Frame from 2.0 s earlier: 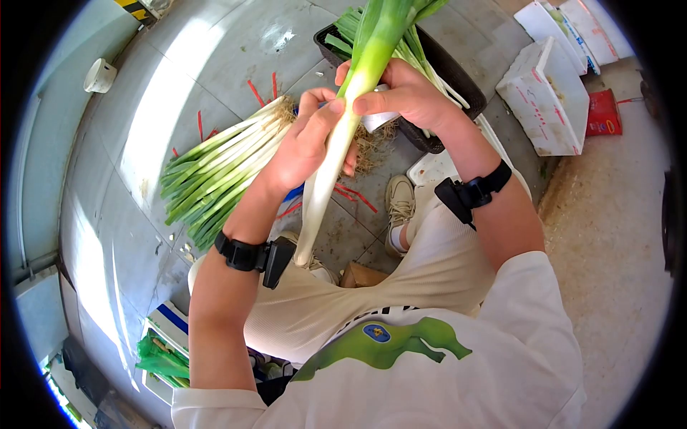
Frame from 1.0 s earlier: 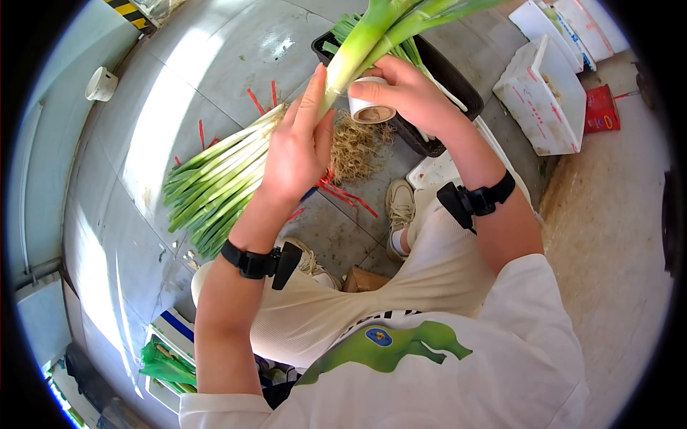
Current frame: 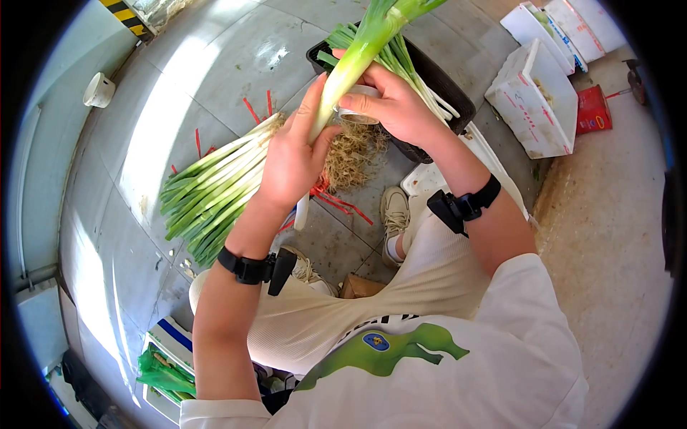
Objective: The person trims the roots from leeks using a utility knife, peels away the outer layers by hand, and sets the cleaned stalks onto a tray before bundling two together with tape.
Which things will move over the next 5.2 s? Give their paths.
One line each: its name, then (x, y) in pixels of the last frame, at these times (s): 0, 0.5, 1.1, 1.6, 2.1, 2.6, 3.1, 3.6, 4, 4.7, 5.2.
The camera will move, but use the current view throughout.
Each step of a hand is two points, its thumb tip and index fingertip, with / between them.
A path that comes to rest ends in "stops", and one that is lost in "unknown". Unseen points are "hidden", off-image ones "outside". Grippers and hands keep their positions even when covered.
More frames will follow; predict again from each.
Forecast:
pair of peeled leeks: (341, 77) (322, 73) (353, 92) (358, 102) (361, 99) (346, 88) (347, 94) (356, 99) (350, 98) (344, 106) (361, 124)
white tape roll: (360, 105) (357, 108) hidden hidden hidden (356, 123) (353, 136) (354, 132) (362, 115) hidden hidden
left hand: (332, 125)/(321, 74) (319, 120)/(302, 77) (343, 137)/(342, 108) (347, 147)/(345, 123) (350, 145)/(326, 106) (315, 122)/(311, 81) (313, 134)/(328, 82) (306, 137)/(330, 86) (321, 132)/(322, 92) (335, 149)/(338, 150) (345, 163)/(348, 179)
right hand: (342, 97)/(332, 55) (346, 114)/(341, 58) (356, 128)/(321, 78) (362, 141)/(325, 115) (365, 130)/(336, 99) (338, 109)/(324, 82) (341, 119)/(330, 100) (348, 131)/(336, 113) (351, 121)/(340, 89) (350, 134)/(338, 109) (361, 156)/(329, 131)

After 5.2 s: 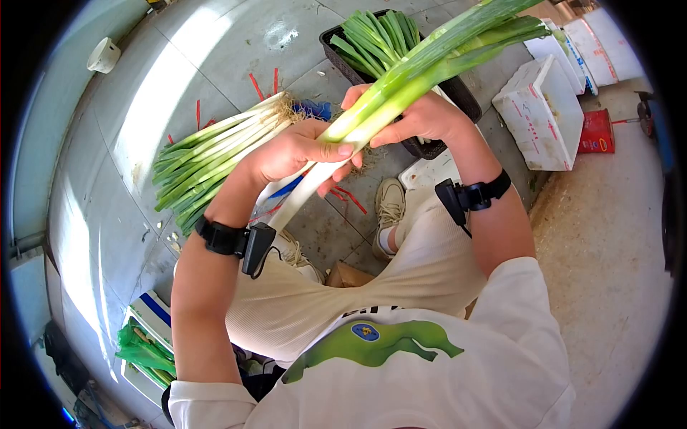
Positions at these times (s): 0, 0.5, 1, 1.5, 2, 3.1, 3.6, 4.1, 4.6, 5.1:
pair of peeled leeks: (378, 107) (372, 85) (364, 77) (356, 73) (335, 69) (357, 67) (352, 57) (334, 52) (374, 82) (370, 83)
white tape roll: hidden hidden (382, 105) (365, 114) (372, 113) (386, 96) (371, 92) (376, 89) (391, 107) (402, 105)
left hand: (358, 144)/(357, 162) (334, 132)/(317, 94) (317, 115)/(325, 62) (310, 109)/(351, 67) (311, 102)/(329, 58) (344, 114)/(333, 99) (328, 101)/(319, 51) (331, 100)/(309, 65) (360, 132)/(365, 103) (356, 130)/(346, 78)
right hand: (373, 140)/(344, 110) (377, 103)/(360, 74) (376, 90)/(364, 53) (350, 98)/(341, 83) (363, 112)/(350, 76) (365, 84)/(355, 77) (352, 74)/(343, 68) (370, 85)/(365, 56) (379, 99)/(358, 76) (390, 82)/(377, 76)

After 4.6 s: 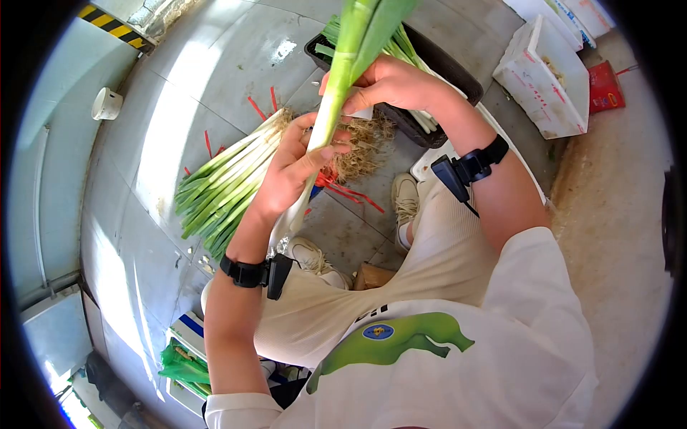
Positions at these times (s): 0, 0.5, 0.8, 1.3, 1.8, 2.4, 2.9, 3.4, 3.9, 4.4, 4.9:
pair of peeled leeks: (336, 91) (330, 94) (341, 98) (376, 101) (424, 102) (374, 85) (385, 92) (413, 102) (371, 100) (366, 104) (374, 103)
white tape roll: (360, 110) (367, 107) (384, 120) (454, 141) (436, 138) (394, 113) (407, 127) (429, 132) (388, 127) (378, 139) (392, 130)
left hand: (331, 143)/(335, 113) (332, 140)/(303, 97) (309, 145)/(305, 96) (352, 161)/(334, 95) (383, 191)/(395, 133) (330, 133)/(352, 87) (329, 139)/(349, 94) (364, 162)/(370, 102) (347, 132)/(343, 85) (341, 132)/(365, 91) (362, 143)/(353, 93)
right hand: (346, 106)/(321, 89) (346, 88)/(336, 85) (366, 90)/(354, 87) (438, 139)/(425, 92) (425, 130)/(396, 97) (389, 79)/(379, 80) (400, 106)/(383, 109) (419, 120)/(395, 65) (381, 105)/(367, 90) (371, 115)/(361, 111) (380, 120)/(361, 92)

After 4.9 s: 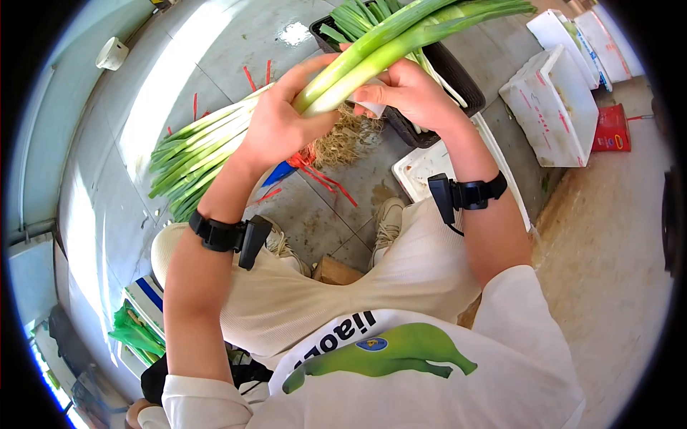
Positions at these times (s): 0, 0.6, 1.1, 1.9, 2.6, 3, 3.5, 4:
pair of peeled leeks: (352, 70) (342, 64) (336, 64) (347, 62) (350, 59) (373, 69) (321, 71) (314, 83)
white tape roll: (368, 102) (360, 95) (361, 89) (369, 90) (381, 84) (388, 102) (347, 100) (356, 96)
left hand: (331, 110)/(332, 56) (324, 94)/(339, 51) (317, 93)/(321, 53) (327, 101)/(323, 51) (314, 99)/(320, 52) (333, 117)/(336, 86) (346, 80)/(326, 74) (350, 83)/(332, 95)
right hand: (355, 87)/(342, 57) (354, 65)/(342, 50) (353, 87)/(341, 59) (358, 59)/(353, 61) (366, 80)/(361, 69) (361, 88)/(351, 65) (344, 94)/(329, 59) (342, 96)/(365, 32)

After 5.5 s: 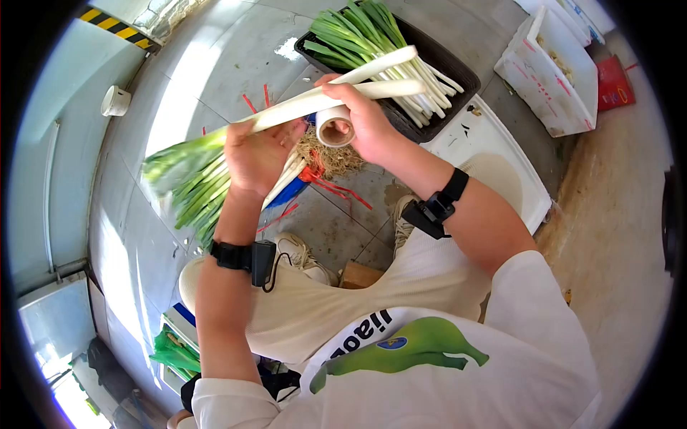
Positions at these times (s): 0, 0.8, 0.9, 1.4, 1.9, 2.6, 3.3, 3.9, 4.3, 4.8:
pair of peeled leeks: (274, 115) (327, 147) (328, 144) (317, 130) (325, 127) (317, 114) (270, 134) (274, 147) (258, 153) (259, 163)
white tape roll: (335, 127) hidden hidden hidden (343, 138) (356, 116) (319, 116) (318, 138) (293, 138) (282, 142)
left hand: (248, 114)/(281, 104) (344, 185)/(351, 132) (349, 176)/(343, 124) (349, 150)/(334, 138) (334, 141)/(323, 136) (327, 127)/(312, 80) (292, 118)/(284, 119) (303, 142)/(299, 131) (276, 138)/(279, 137) (278, 148)/(275, 146)
right hand: (327, 83)/(322, 88) (335, 162)/(320, 149) (333, 154)/(322, 138) (324, 139)/(307, 115) (315, 127)/(318, 119) (329, 85)/(326, 85) (328, 119)/(313, 64) (311, 124)/(304, 78) (303, 154)/(288, 83) (301, 152)/(281, 105)

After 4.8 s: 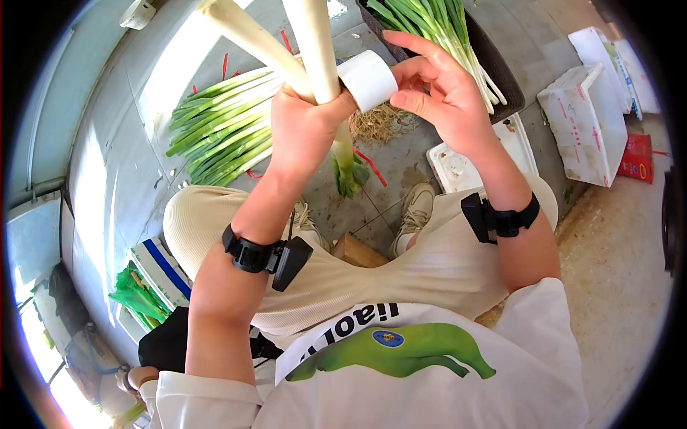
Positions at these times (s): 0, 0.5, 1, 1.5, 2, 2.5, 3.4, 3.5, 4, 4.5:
pair of peeled leeks: (324, 94) (332, 101) (322, 97) (324, 102) (320, 102) (320, 102) (336, 107) (338, 108) (339, 111) (343, 117)
white tape roll: (366, 80) (381, 94) (364, 91) (377, 97) (367, 97) (365, 100) (380, 110) (382, 112) (383, 116) (388, 120)
left hand: (357, 85)/(351, 82) (375, 99)/(357, 90) (350, 87)/(348, 90) (363, 92)/(348, 94) (354, 93)/(344, 94) (352, 93)/(345, 95) (367, 103)/(358, 103) (367, 106)/(358, 105) (370, 108)/(359, 109) (372, 113)/(361, 115)
right hand: (391, 100)/(384, 39) (395, 64)/(383, 38) (373, 95)/(371, 40) (383, 78)/(372, 43) (386, 72)/(381, 35) (379, 100)/(369, 72) (389, 103)/(384, 60) (391, 102)/(385, 62) (390, 99)/(382, 77) (415, 95)/(412, 72)

